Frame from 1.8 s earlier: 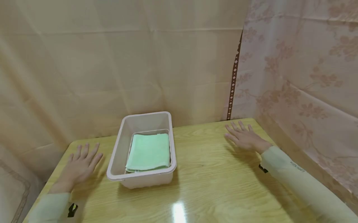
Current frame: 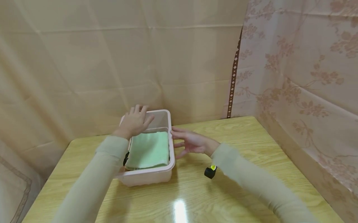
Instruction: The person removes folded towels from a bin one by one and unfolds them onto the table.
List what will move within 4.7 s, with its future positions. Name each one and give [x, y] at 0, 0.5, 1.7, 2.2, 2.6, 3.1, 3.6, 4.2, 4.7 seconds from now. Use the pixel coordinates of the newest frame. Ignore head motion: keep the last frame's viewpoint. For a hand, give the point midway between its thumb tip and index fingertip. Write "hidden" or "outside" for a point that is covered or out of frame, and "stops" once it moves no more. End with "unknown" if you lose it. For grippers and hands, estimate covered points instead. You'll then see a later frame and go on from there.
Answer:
mint green towel: [149, 149] [149, 149] [149, 149] [149, 149] [150, 148] [147, 146] [148, 147] [147, 145] [148, 140]
left hand: [152, 112] [155, 126] [160, 133] [158, 132] [157, 131] [157, 128] [157, 129] [156, 126] [156, 119]

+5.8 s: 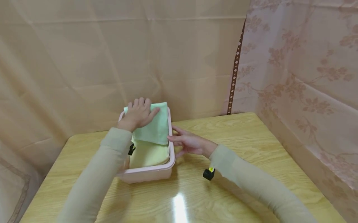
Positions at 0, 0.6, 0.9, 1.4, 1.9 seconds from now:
mint green towel: [148, 125] [142, 123] [141, 121] [140, 115] [158, 109]
left hand: [154, 108] [150, 102] [151, 100] [151, 90] [171, 81]
right hand: [168, 130] [167, 133] [168, 134] [173, 128] [189, 110]

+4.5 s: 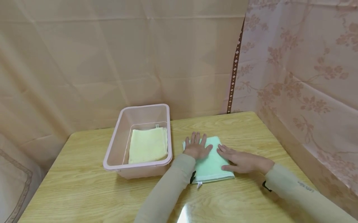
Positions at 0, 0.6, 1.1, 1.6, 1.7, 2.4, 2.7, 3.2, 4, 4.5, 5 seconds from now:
left hand: [209, 138] [209, 138] [213, 149] [202, 177] [200, 177] [196, 175] [197, 174] [196, 171] [195, 169] [198, 168] [199, 169]
right hand: [219, 158] [220, 158] [218, 140] [197, 138] [192, 139] [183, 140] [184, 139] [182, 139] [183, 134] stops

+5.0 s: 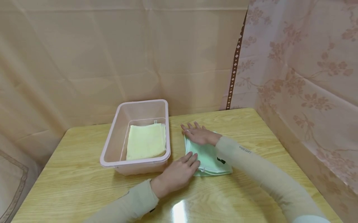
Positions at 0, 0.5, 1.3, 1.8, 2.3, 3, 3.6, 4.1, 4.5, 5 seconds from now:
mint green towel: [206, 154] [206, 154] [207, 154] [207, 153] [212, 151] [225, 153] [226, 153] [229, 153] stops
left hand: [198, 166] [200, 164] [199, 154] [212, 157] [233, 154] [260, 162] [258, 163] [226, 156] [211, 165] [209, 168]
right hand: [183, 129] [186, 124] [199, 122] [212, 121] [232, 121] [247, 122] [250, 124] [242, 139] [246, 155] [252, 159]

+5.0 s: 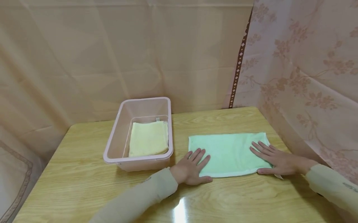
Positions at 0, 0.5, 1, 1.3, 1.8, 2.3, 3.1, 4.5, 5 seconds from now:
left hand: [212, 166] [208, 169] [208, 170] [209, 171] [211, 169] [212, 168] [217, 170] [219, 159] [217, 163]

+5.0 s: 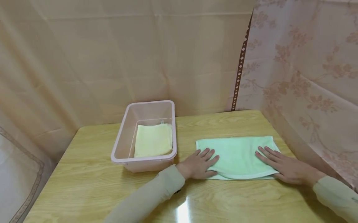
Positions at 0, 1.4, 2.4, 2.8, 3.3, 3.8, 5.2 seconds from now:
mint green towel: [239, 157] [240, 143] [235, 146] [233, 144] [232, 143] [232, 144] [241, 145]
left hand: [219, 164] [210, 113] [203, 118] [197, 115] [208, 124] [212, 129] unknown
right hand: [263, 163] [250, 111] [248, 112] [251, 108] [242, 118] [237, 119] [243, 127]

